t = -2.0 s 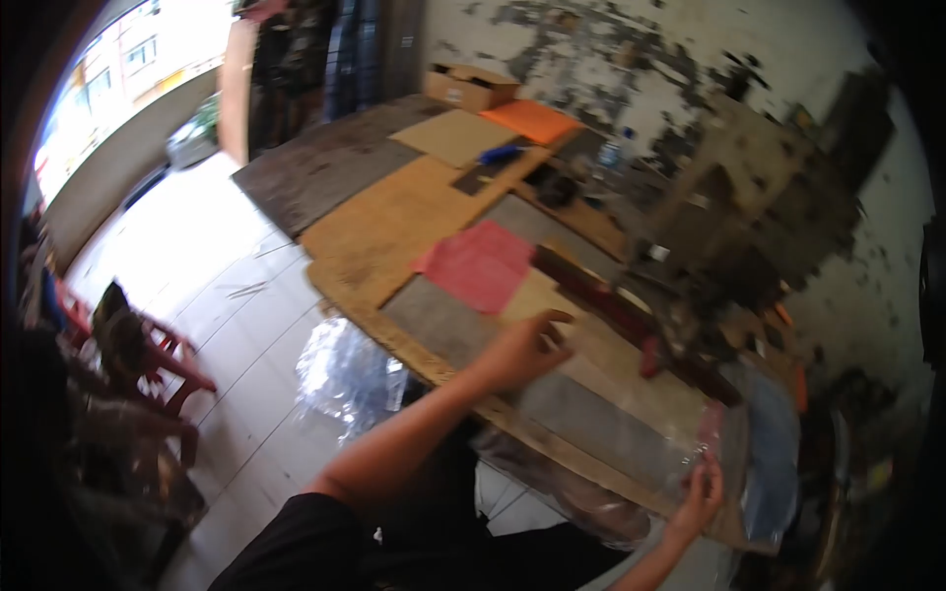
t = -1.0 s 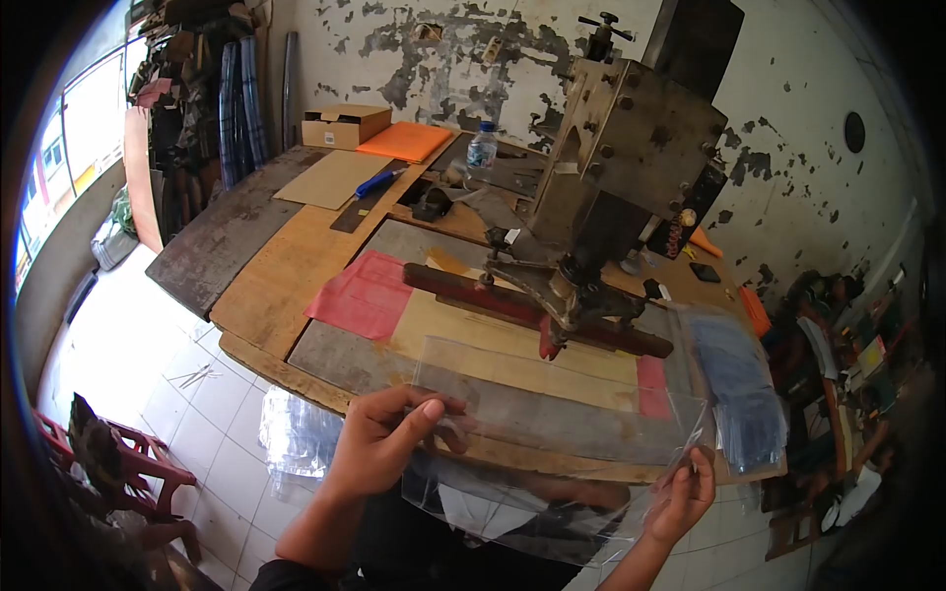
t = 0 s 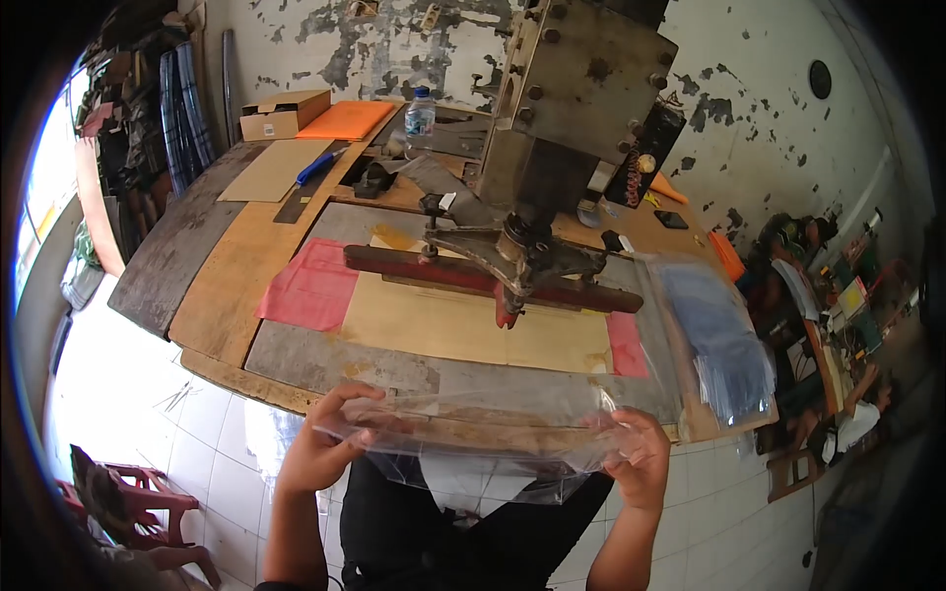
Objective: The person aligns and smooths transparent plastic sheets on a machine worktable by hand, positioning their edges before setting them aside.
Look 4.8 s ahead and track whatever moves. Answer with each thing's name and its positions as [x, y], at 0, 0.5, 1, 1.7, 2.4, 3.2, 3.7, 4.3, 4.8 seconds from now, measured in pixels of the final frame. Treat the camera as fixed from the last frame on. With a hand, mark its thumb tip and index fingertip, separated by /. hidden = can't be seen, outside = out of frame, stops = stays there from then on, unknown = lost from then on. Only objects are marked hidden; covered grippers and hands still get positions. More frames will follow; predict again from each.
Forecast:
transparent plastic sleeve: [480, 440] [461, 458] [464, 456] [448, 501] [405, 454] [488, 472] [520, 482] [525, 475] [525, 482]
left hand: [377, 442]/[378, 396] [359, 473]/[373, 450] [345, 458]/[343, 447] [382, 434]/[380, 423] [284, 411]/[276, 398] [374, 424]/[370, 394] [446, 448]/[446, 409] [481, 477]/[439, 424] [458, 464]/[448, 437]
right hand: [602, 460]/[616, 407] [582, 448]/[577, 435] [568, 445]/[572, 416] [522, 492]/[554, 460] [530, 527]/[521, 518] [564, 485]/[548, 437] [564, 453]/[508, 409] [576, 442]/[513, 404] [577, 449]/[511, 422]

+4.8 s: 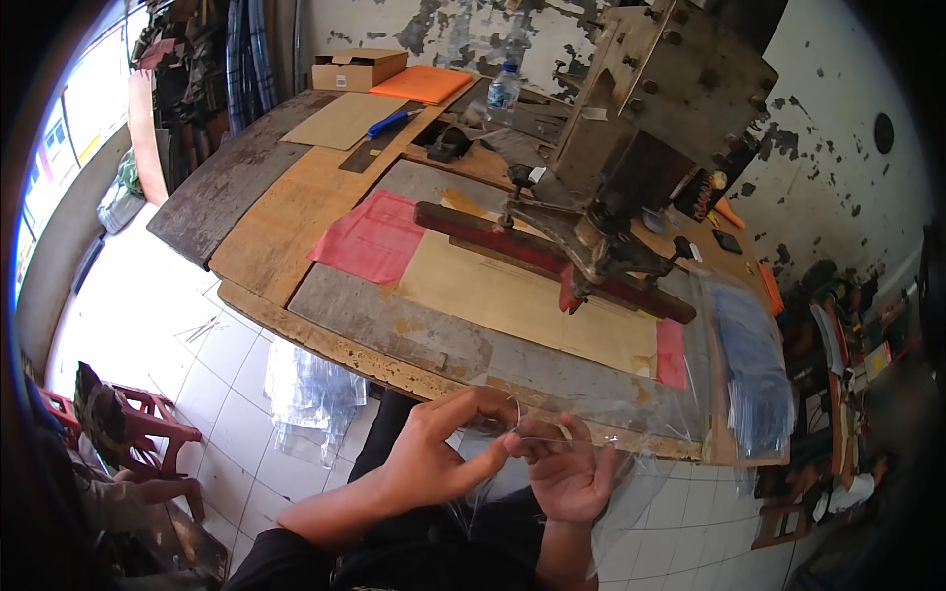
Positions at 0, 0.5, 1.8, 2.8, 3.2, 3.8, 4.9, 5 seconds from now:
transparent plastic sleeve: [569, 470] [569, 471] [533, 480] [533, 481] [525, 479] [546, 463] stops
left hand: [510, 441]/[505, 411] [514, 423]/[510, 395] [511, 433]/[521, 418] [532, 478]/[520, 467] [527, 463]/[518, 455] [505, 445]/[498, 431] [494, 445]/[492, 434] [495, 446]/[492, 435]
right hand: [620, 446]/[566, 406] [604, 455]/[552, 413] [544, 477]/[552, 446] [563, 482]/[566, 461] [563, 482]/[558, 461] [594, 445]/[602, 421] [595, 422]/[584, 415] [594, 423]/[585, 418]

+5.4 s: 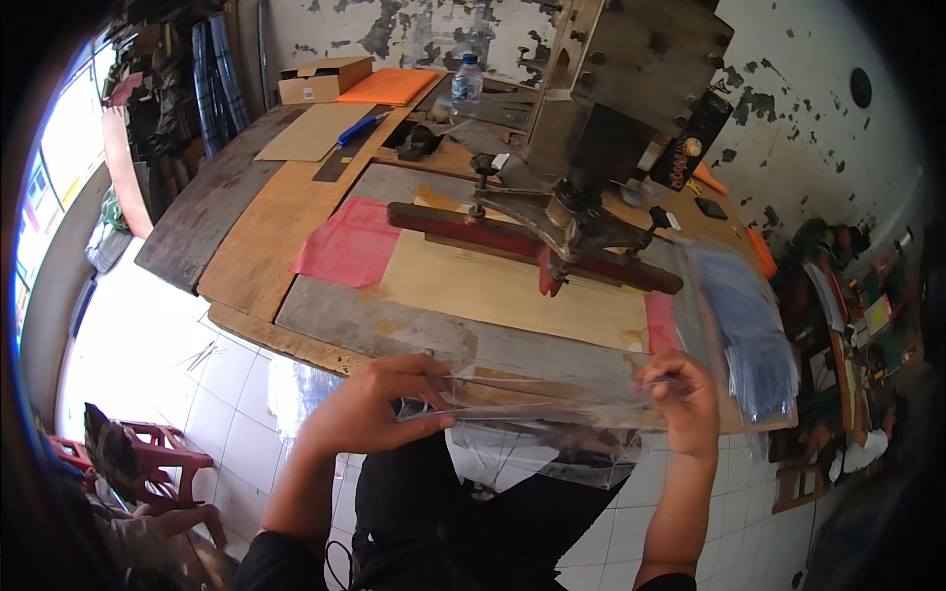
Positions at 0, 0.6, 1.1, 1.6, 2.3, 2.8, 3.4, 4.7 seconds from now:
transparent plastic sleeve: [544, 423] [523, 432] [510, 415] [516, 423] [503, 439] [490, 440] [498, 437] [512, 453]
left hand: [446, 424]/[436, 408] [430, 366]/[428, 359] [402, 357]/[398, 324] [497, 393]/[487, 371] [436, 383]/[439, 381] [422, 381]/[416, 353] [501, 412]/[497, 385] [504, 441]/[521, 404]
right hand: [648, 390]/[644, 383] [653, 365]/[644, 364] [623, 359]/[618, 360] [542, 442]/[547, 389] [580, 430]/[582, 420] [571, 421]/[574, 413] [505, 445]/[534, 404] [539, 422]/[550, 419]

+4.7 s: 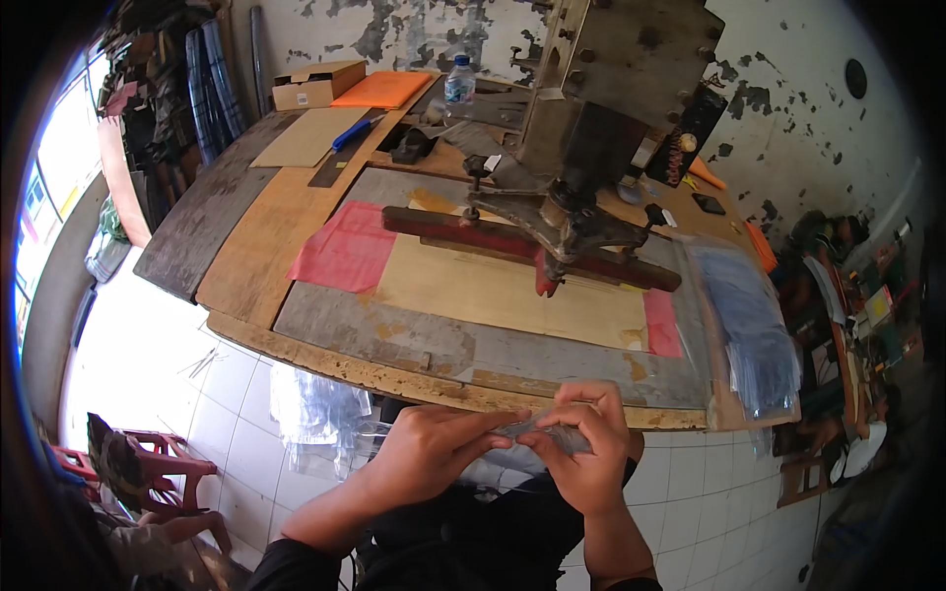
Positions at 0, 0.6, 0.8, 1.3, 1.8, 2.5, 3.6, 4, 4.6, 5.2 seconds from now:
transparent plastic sleeve: [510, 455] [510, 452] [509, 451] [480, 417] [533, 424] [548, 410] [541, 401] [537, 400] [546, 410] [567, 384]
left hand: [502, 444]/[518, 407] [495, 424]/[496, 415] [495, 417]/[497, 412] [392, 358]/[392, 352] [460, 356]/[461, 326] [508, 408]/[513, 367] [500, 412]/[509, 368] [469, 374]/[474, 346] [485, 391]/[466, 367] [446, 413]/[448, 371]
right hand: [537, 424]/[548, 421] [531, 422]/[552, 398] [523, 425]/[540, 385] [565, 454]/[562, 424] [630, 376]/[637, 357] [622, 395]/[626, 376] [587, 413]/[618, 373] [605, 400]/[623, 367] [628, 417]/[633, 401] [685, 396]/[687, 390]

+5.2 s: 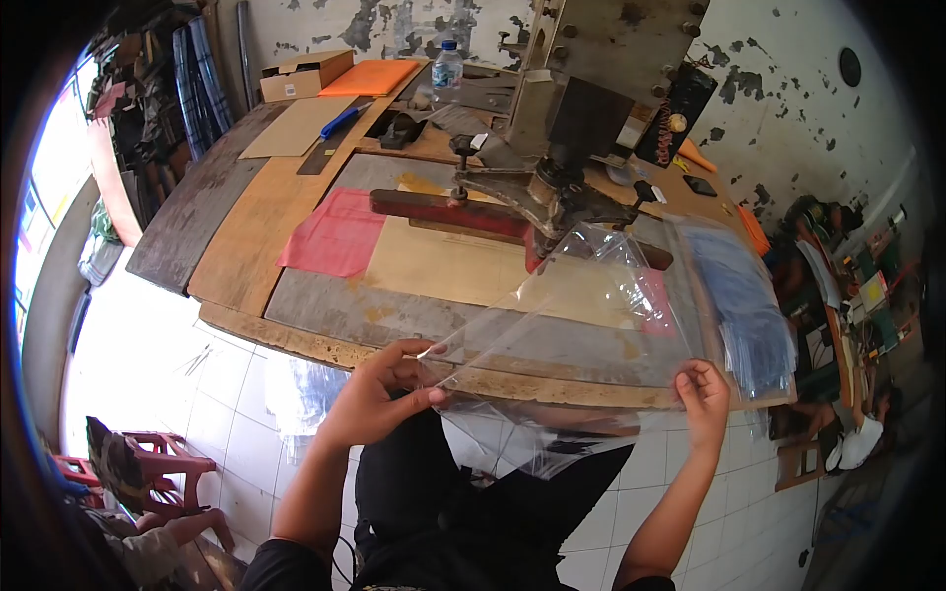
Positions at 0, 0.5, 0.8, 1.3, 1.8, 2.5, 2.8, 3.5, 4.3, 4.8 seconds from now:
transparent plastic sleeve: [559, 362] [527, 431] [529, 433] [536, 429] [540, 429] [518, 400] [519, 398] [516, 394] [519, 398] [518, 390]
left hand: [437, 393]/[438, 351] [492, 398]/[480, 339] [525, 432]/[517, 377] [495, 447]/[495, 416] [494, 433]/[477, 422] [431, 353]/[428, 344] [437, 336]/[433, 318] [439, 330]/[432, 312] unknown
right hand: [679, 374]/[681, 368] [625, 425]/[678, 363] [535, 446]/[542, 397] [590, 408]/[597, 396] [607, 405]/[614, 393] [636, 360]/[636, 355] [627, 357]/[627, 353] [619, 361]/[622, 351] stops

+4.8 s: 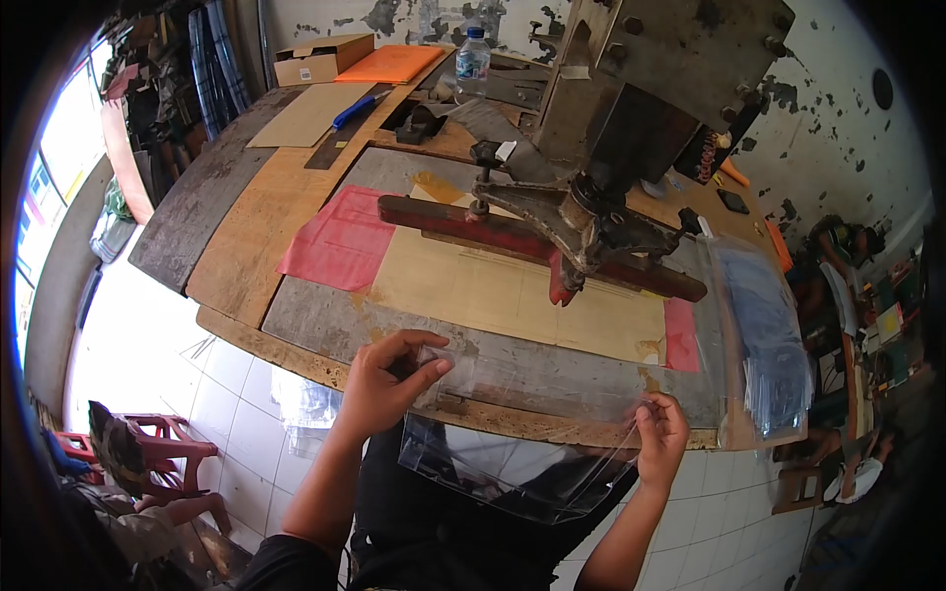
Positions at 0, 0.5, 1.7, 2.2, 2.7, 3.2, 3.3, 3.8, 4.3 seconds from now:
transparent plastic sleeve: [529, 433] [529, 433] [537, 447] [520, 455] [447, 513] [257, 464] [259, 426] [316, 424] [231, 505]
right hand: [640, 409]/[642, 397] [639, 409]/[641, 397] [655, 405]/[656, 399] [644, 422]/[645, 403] [481, 530]/[487, 490] [358, 446]/[362, 438] [359, 420]/[366, 413] [387, 446]/[388, 424] [405, 484]/[395, 471]

